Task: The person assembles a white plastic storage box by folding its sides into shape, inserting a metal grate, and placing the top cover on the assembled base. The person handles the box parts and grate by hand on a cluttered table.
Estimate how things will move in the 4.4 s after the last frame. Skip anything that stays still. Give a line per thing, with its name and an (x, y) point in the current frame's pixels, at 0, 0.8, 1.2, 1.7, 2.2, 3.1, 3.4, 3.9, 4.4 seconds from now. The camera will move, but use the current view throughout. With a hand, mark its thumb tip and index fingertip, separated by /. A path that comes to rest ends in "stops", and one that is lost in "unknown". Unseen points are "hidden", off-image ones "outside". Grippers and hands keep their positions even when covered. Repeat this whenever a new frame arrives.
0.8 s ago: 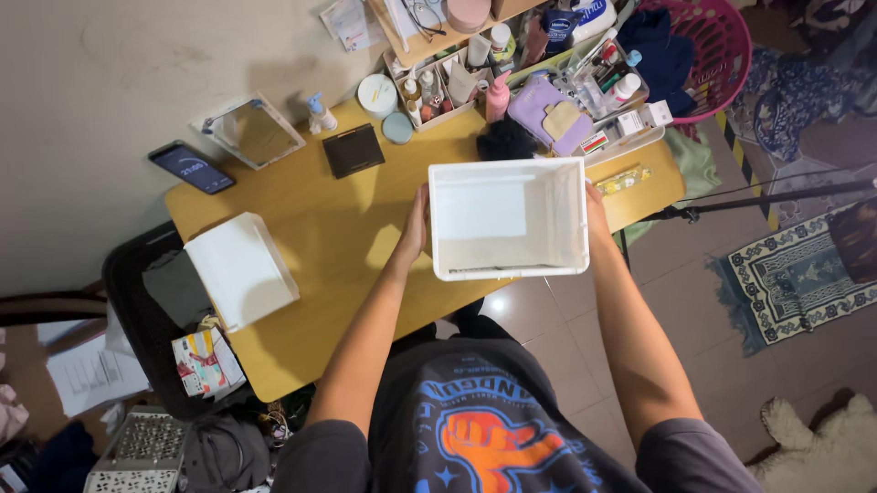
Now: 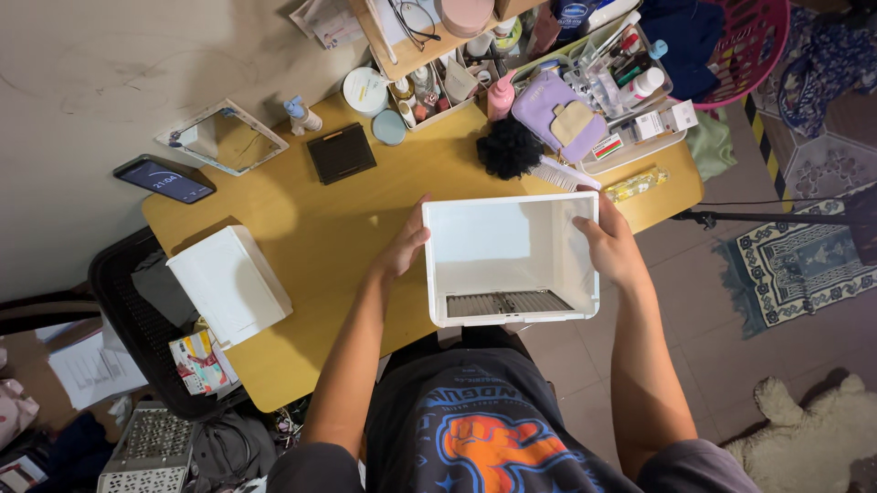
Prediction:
white plastic storage box with doors: (508, 259) (512, 258) (513, 257) (508, 261) (488, 250) (485, 238) (484, 246) (477, 252) (464, 260)
left hand: (424, 229)/(428, 196) (430, 227)/(434, 201) (440, 231)/(427, 196) (439, 236)/(432, 196) (402, 277)/(424, 261) (425, 292)/(415, 275) (406, 281)/(413, 259) (403, 258)/(421, 267) (388, 252)/(406, 267)
right hand: (579, 218)/(578, 186) (586, 226)/(575, 195) (577, 234)/(584, 200) (578, 241)/(583, 217) (560, 279)/(546, 281) (531, 289)/(534, 278) (511, 300)/(528, 276) (509, 292)/(522, 274) (503, 300)/(511, 279)

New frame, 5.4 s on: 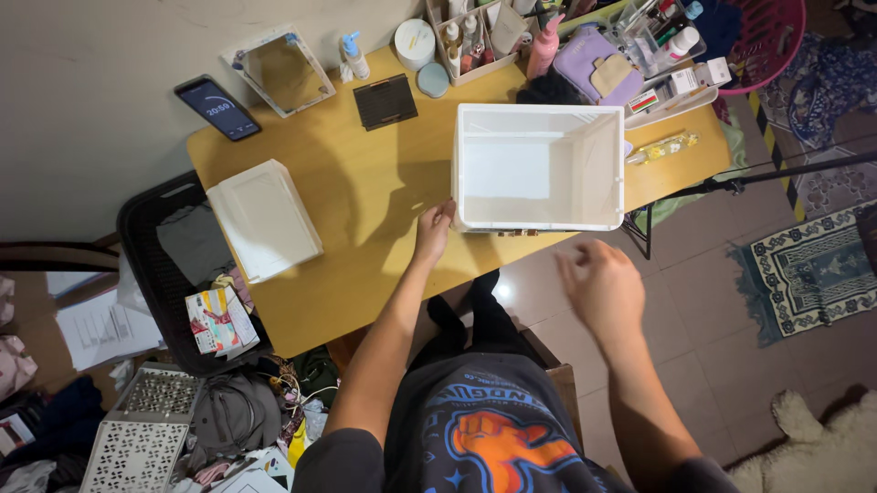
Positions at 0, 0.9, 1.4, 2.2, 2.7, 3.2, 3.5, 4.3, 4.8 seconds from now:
white plastic storage box with doors: (536, 170) (536, 172) (539, 172) (538, 171) (534, 175) (527, 170) (557, 168) (617, 148) (605, 159)
left hand: (450, 205)/(454, 203) (459, 205)/(461, 203) (442, 169)/(442, 166) (470, 114)/(475, 106) (432, 141)/(444, 133) (452, 188)/(462, 183) (477, 173)/(487, 172) (538, 127)/(547, 123) (489, 140)/(495, 136)
right hand: (557, 258)/(579, 246) (460, 220)/(482, 193) (510, 195)/(533, 155) (621, 131)/(622, 98) (658, 145)/(647, 130) (585, 191)/(573, 185) (607, 199)/(597, 194) (652, 199)/(646, 189) (640, 228)/(631, 224)

